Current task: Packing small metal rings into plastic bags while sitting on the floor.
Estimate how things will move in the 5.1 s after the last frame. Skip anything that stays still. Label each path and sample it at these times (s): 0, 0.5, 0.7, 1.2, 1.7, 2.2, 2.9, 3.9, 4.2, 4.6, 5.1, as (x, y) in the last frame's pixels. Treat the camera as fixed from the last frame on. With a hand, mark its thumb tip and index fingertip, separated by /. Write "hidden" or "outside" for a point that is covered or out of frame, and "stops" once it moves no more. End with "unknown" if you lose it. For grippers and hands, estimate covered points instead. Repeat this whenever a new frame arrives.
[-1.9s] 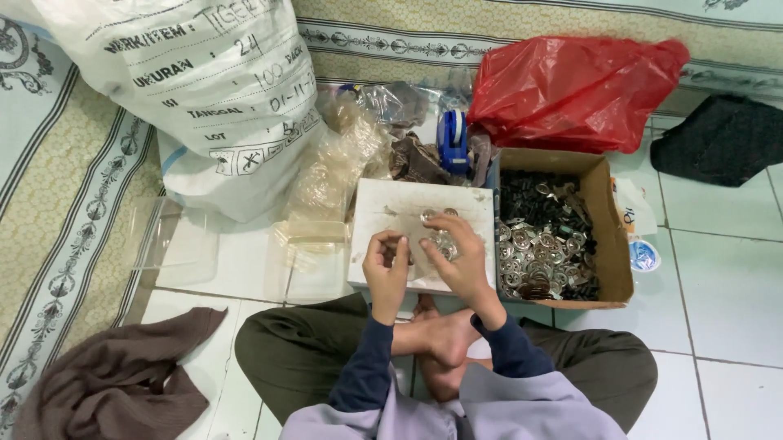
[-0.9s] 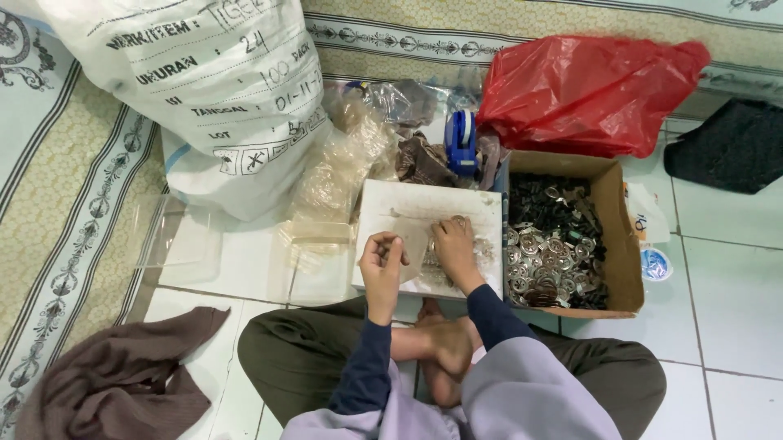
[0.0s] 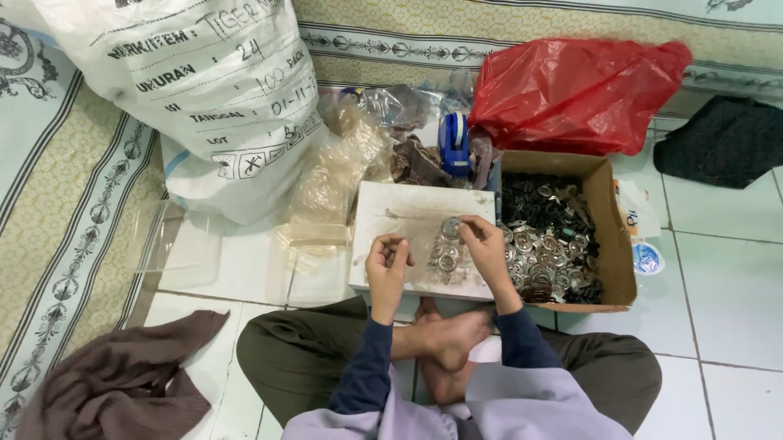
clear plastic bag: (418, 244) (421, 247) (388, 244) (416, 240) (423, 244) (398, 244) (417, 249) (421, 245) (421, 247) (419, 251) (422, 256)
small metal ring: (450, 227) (451, 230) (451, 229) (449, 226) (456, 228) (452, 226) hidden (461, 215) (442, 244) (440, 242) (439, 261)
left hand: (403, 242)/(403, 241) (401, 242)/(400, 240) (356, 237)/(355, 236) (399, 236)/(398, 235) (412, 241)/(410, 238) (370, 241)/(367, 239) (393, 241)/(391, 239) (403, 248)/(402, 246) (406, 248)/(406, 246) (401, 246)/(395, 233) (413, 256)/(414, 244)
right hand: (462, 229)/(457, 221) (454, 229)/(452, 219) (441, 248)/(443, 230) (426, 258)/(430, 248) (452, 225)/(469, 221) (448, 226)/(452, 208) (441, 243)/(441, 236) (464, 211)/(465, 208) (445, 245)/(449, 238) (447, 243)/(446, 237) (445, 264)/(438, 254)

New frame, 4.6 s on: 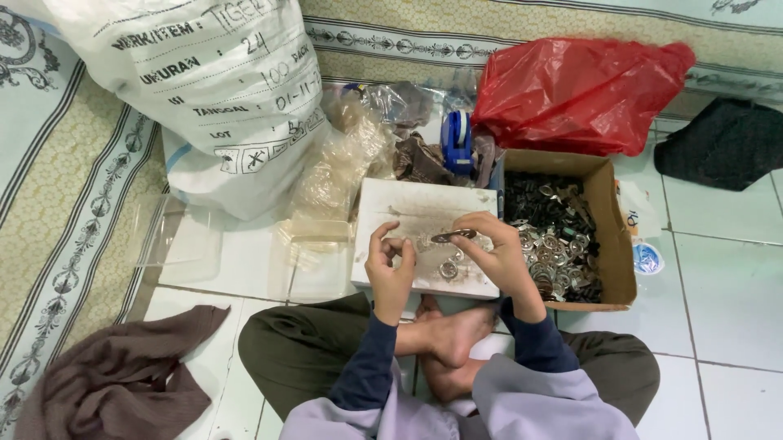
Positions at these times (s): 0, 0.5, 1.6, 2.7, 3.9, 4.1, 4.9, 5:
small metal ring: (444, 237) (443, 256) hidden hidden hidden hidden hidden hidden
small metal ring: (449, 270) (449, 270) (449, 270) (446, 264) (438, 243) hidden hidden hidden
small metal ring: (456, 255) (456, 255) (456, 255) hidden hidden hidden (459, 253) (474, 245)
left hand: (405, 241)/(400, 227) (417, 251)/(418, 239) (388, 237)/(392, 230) (432, 235)/(432, 226) (423, 233)/(425, 227) (417, 232)/(419, 227) stops
right hand: (452, 238)/(451, 232) (449, 259)/(443, 249) (476, 228)/(469, 211) (447, 279)/(449, 256) (443, 250)/(447, 239) (434, 241)/(436, 227) (455, 261)/(458, 250) (465, 251)/(468, 241)

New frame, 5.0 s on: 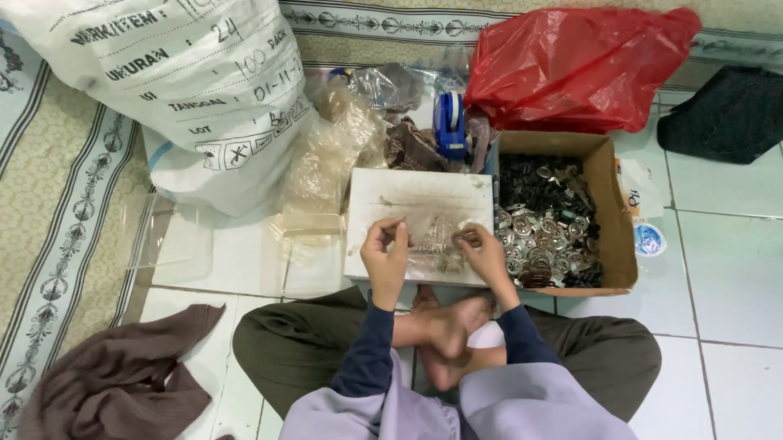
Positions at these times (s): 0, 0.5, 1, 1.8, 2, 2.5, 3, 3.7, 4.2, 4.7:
clear plastic bag: (428, 238) (431, 240) (433, 237) (473, 201) (478, 196) (464, 199) (450, 224) (440, 243) (444, 252) (437, 246)
small metal ring: (469, 236) (438, 228) hidden hidden hidden hidden hidden hidden hidden hidden
left hand: (403, 225)/(404, 221) (410, 229)/(412, 224) (404, 230)/(408, 227) (448, 249)/(427, 223) (436, 237)/(432, 231) (435, 246)/(429, 224) (425, 237)/(421, 231) (431, 244)/(420, 239) (432, 256)/(422, 248) (419, 242)/(409, 235)
right hand: (460, 242)/(462, 231) (442, 229)/(440, 221) (437, 249)/(465, 190) (467, 219)/(452, 232) (472, 220)/(459, 227) (476, 221)/(459, 221) (469, 228)/(458, 226) (463, 238)/(456, 239) (470, 241)/(463, 239) (466, 237)/(454, 236)

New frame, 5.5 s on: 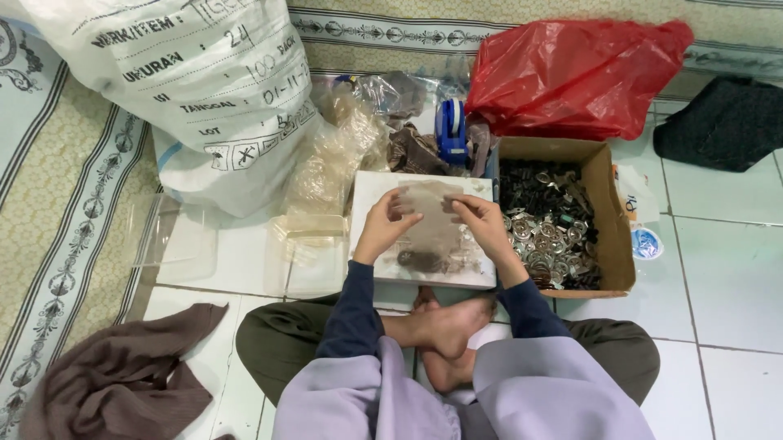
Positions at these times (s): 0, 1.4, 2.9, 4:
left hand: (426, 217)/(403, 192) (421, 221)/(418, 222) (464, 264)/(432, 241) (409, 208)/(413, 209)
right hand: (452, 202)/(446, 197) (466, 189)/(461, 183) (454, 193)/(450, 188) (470, 214)/(461, 213)

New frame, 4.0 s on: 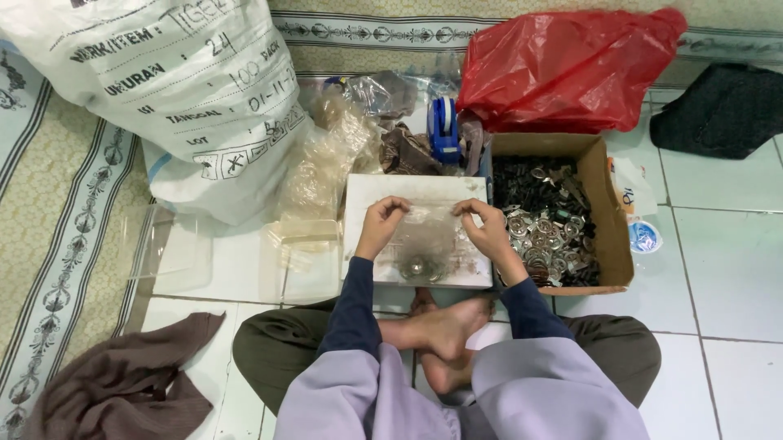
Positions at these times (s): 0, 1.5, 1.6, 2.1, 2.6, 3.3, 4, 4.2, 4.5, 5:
left hand: (403, 210)/(407, 211) (406, 226)/(406, 219) (407, 223)/(406, 212) (402, 222)/(409, 219) (405, 225)/(407, 216) (406, 229)/(407, 218) (411, 230)/(411, 223) (412, 228)/(411, 219) (408, 228)/(410, 226) (410, 224)/(408, 217)
right hand: (465, 214)/(455, 213) (453, 224)/(449, 213) (454, 223)/(454, 208) (458, 226)/(451, 222) (455, 225)/(451, 218) (452, 229)/(453, 216) (450, 233)/(448, 217) (448, 232)/(447, 223) (446, 234)/(442, 230) (439, 232)/(439, 222)

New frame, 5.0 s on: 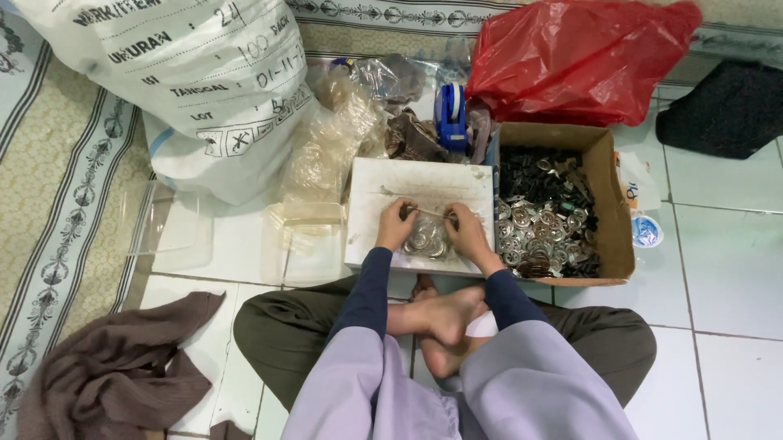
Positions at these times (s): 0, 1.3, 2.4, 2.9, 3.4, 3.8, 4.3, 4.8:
left hand: (416, 213)/(414, 206) (405, 207)/(409, 206) (405, 228)/(397, 213) (416, 237)/(404, 215) (420, 232)/(402, 212) (408, 232)/(402, 214) (412, 246)/(407, 221) (412, 238)/(401, 219)
right hand: (445, 222)/(445, 212) (438, 221)/(435, 213) (446, 216)/(447, 200) (399, 242)/(398, 212) (442, 216)/(446, 191) (468, 188)/(466, 172) (397, 250)/(398, 217) (439, 214)/(444, 190)

